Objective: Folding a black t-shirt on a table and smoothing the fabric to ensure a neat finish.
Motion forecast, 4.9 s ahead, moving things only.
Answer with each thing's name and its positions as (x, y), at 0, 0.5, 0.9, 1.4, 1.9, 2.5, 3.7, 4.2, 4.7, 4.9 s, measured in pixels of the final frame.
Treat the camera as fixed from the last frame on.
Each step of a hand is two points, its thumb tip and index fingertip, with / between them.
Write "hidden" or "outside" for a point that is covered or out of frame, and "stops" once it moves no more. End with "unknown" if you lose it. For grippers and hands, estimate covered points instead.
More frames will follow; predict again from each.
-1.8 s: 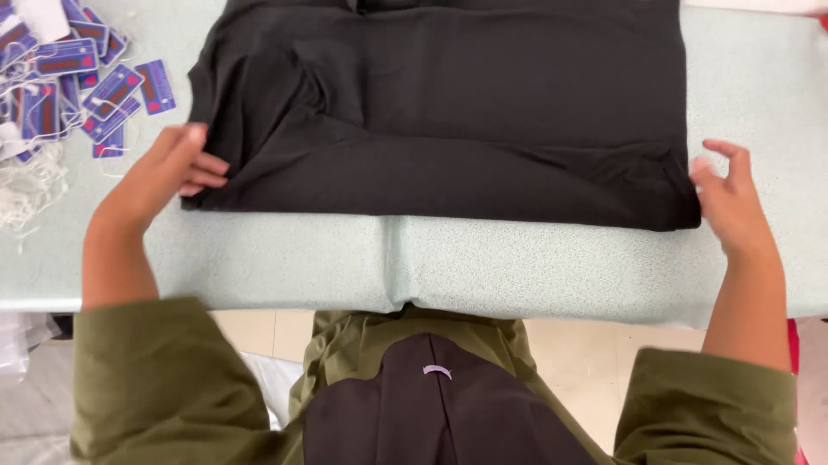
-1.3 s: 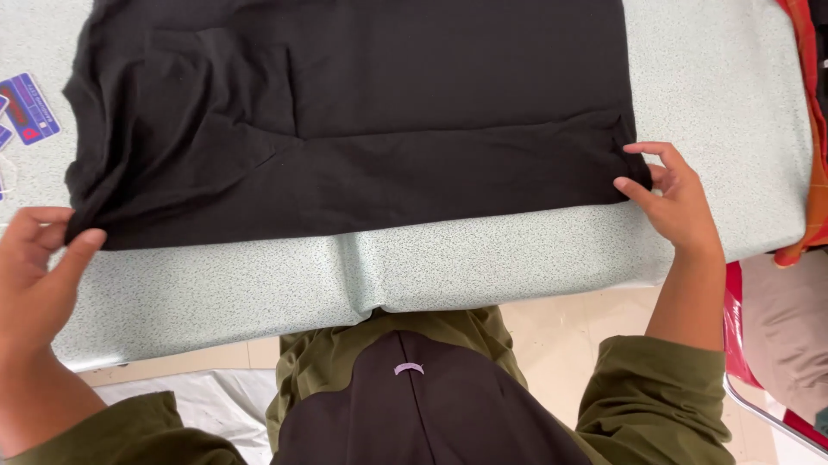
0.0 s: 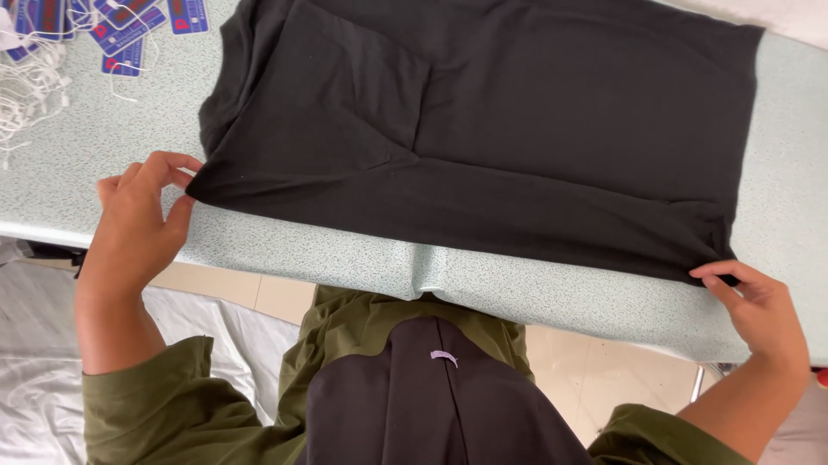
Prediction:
black t-shirt: (479, 119) (480, 107) (477, 112) (477, 112) (475, 114) (416, 98) (485, 110) (498, 129) (509, 168) (509, 168)
left hand: (179, 206)/(199, 174) (218, 183)/(235, 134) (426, 225)/(431, 174) (425, 230)/(422, 175) (337, 175)/(312, 122) (220, 118)/(243, 98) (374, 200)/(361, 134) (224, 179)/(201, 134) (437, 124)/(441, 79) (432, 40)/outside
right hand: (714, 278)/(697, 278) (728, 274)/(715, 246) (615, 224)/(646, 190) (669, 220)/(722, 206) (391, 63)/(389, 28) (321, 155)/(321, 150) (622, 232)/(657, 199) (704, 268)/(705, 247) (579, 151)/(595, 108) (632, 85)/(646, 62)

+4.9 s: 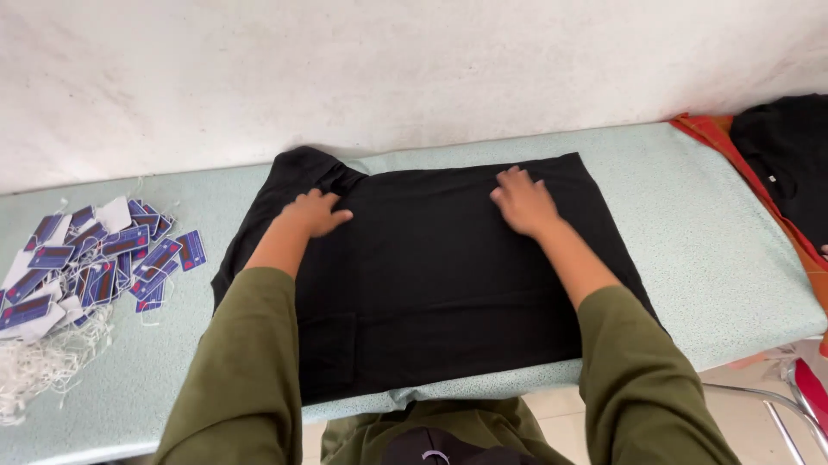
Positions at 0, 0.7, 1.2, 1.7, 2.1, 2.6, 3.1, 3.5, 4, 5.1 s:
black t-shirt: (433, 278) (425, 274) (418, 265) (431, 300) (430, 289) (434, 285) (404, 280) (394, 285) (400, 290) (419, 288)
left hand: (352, 213)/(339, 193) (317, 179)/(311, 158) (258, 187)/(259, 175) (269, 264)/(289, 253) (296, 285)/(299, 282) (289, 245)/(296, 252) (251, 223)/(259, 229) (264, 216)/(234, 206) (249, 221)/(235, 222) (222, 234)/(241, 208)
right hand: (495, 190)/(500, 174) (535, 165)/(533, 165) (548, 160)/(553, 154) (619, 212)/(607, 211) (502, 245)/(490, 218) (334, 303)/(341, 289) (370, 238)/(371, 237) (553, 187)/(565, 178) (580, 198)/(598, 199) (615, 178)/(603, 183)

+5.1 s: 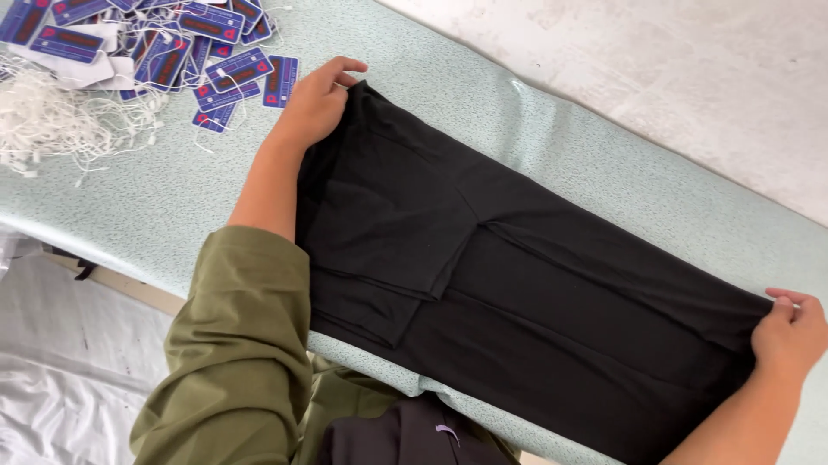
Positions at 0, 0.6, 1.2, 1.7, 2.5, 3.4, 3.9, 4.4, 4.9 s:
black t-shirt: (498, 284) (504, 277) (474, 275) (492, 283) (524, 314) (517, 304) stops
left hand: (328, 94)/(363, 73) (346, 76)/(340, 63) (340, 276)/(358, 230) (349, 220)/(355, 223) (373, 265)/(351, 257) (379, 158)/(373, 153) (369, 150)/(364, 152) stops
right hand: (790, 302)/(768, 295) (779, 294)/(784, 287) (728, 375)/(738, 351) (743, 358)/(735, 352) (448, 342)/(480, 310) (486, 203)/(494, 181) (479, 203)/(485, 186) stops

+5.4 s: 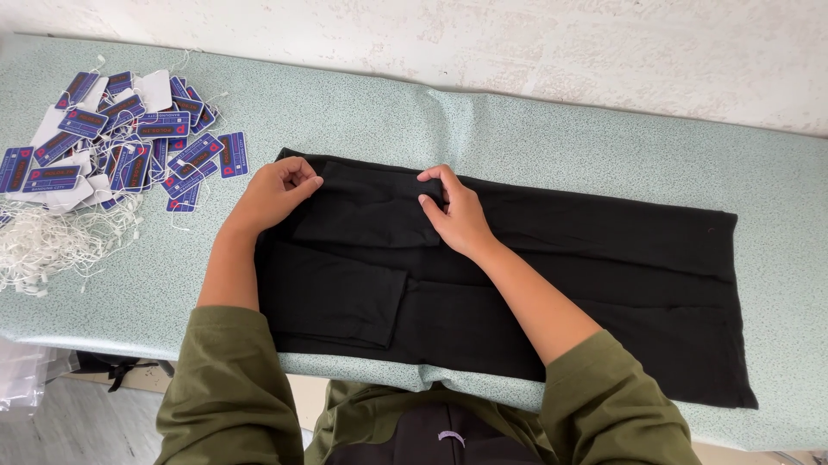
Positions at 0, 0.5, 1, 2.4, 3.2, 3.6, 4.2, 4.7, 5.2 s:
black t-shirt: (498, 278) (498, 277) (496, 277) (501, 279) (502, 277) (472, 278) (451, 251) stops
left hand: (316, 183)/(315, 188) (317, 182)/(315, 188) (317, 182)/(315, 187) (314, 195)/(304, 186) (312, 204)/(314, 166) (294, 167)/(279, 146) (314, 160)/(300, 137) (367, 214)/(360, 175) (352, 272)/(334, 231)
right hand: (428, 200)/(426, 184) (428, 200)/(425, 184) (428, 201)/(424, 185) (424, 197)/(413, 191) (424, 203)/(417, 173) (559, 194)/(556, 175) (651, 210)/(671, 185) (623, 274)/(639, 234) (700, 346)/(718, 310)

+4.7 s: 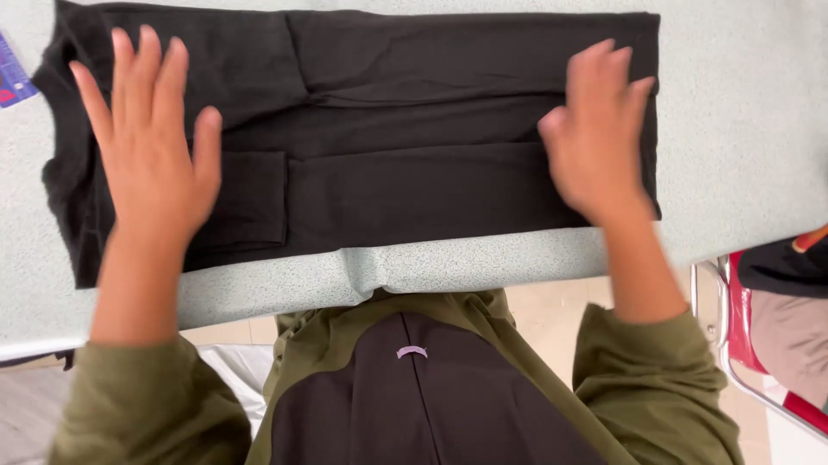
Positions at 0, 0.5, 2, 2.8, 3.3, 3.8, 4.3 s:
black t-shirt: (356, 133) (356, 133) (351, 128) (260, 158) (202, 174) (174, 186) (166, 208)
left hand: (215, 112)/(183, 53) (231, 193)/(186, 146) (616, 110)/(610, 67) outside (165, 29)/outside (82, 8)/outside outside
right hand: (552, 125)/(568, 70) (632, 186)/(650, 143) (647, 75)/(665, 72) (385, 108)/(370, 47) (129, 192)/(113, 118) (110, 244)/(91, 158) (75, 309)/outside

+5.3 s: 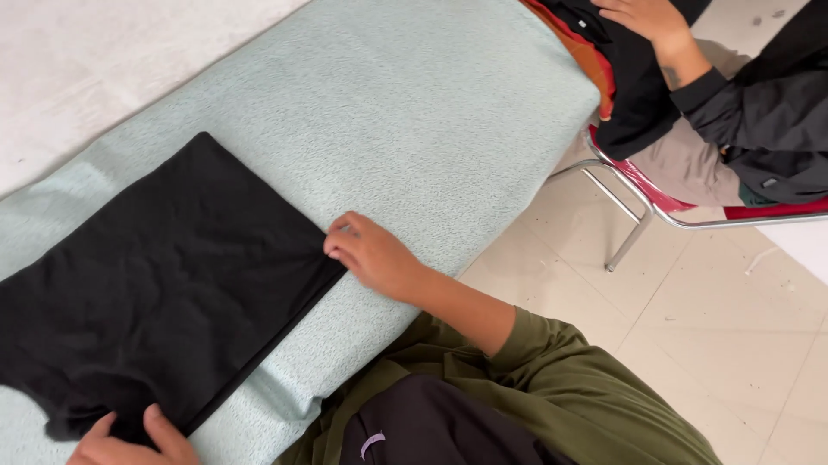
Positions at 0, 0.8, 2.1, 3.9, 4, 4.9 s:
black t-shirt: (162, 291) (279, 226) (295, 234) (181, 53) (195, 47) (278, 201)
left hand: (161, 390)/(124, 413) (231, 339)/(209, 336) (146, 192)/(117, 183) unknown
right hand: (332, 255)/(332, 258) (439, 223)/(437, 221) (325, 92)/(327, 84) outside outside (359, 214)/(364, 163)

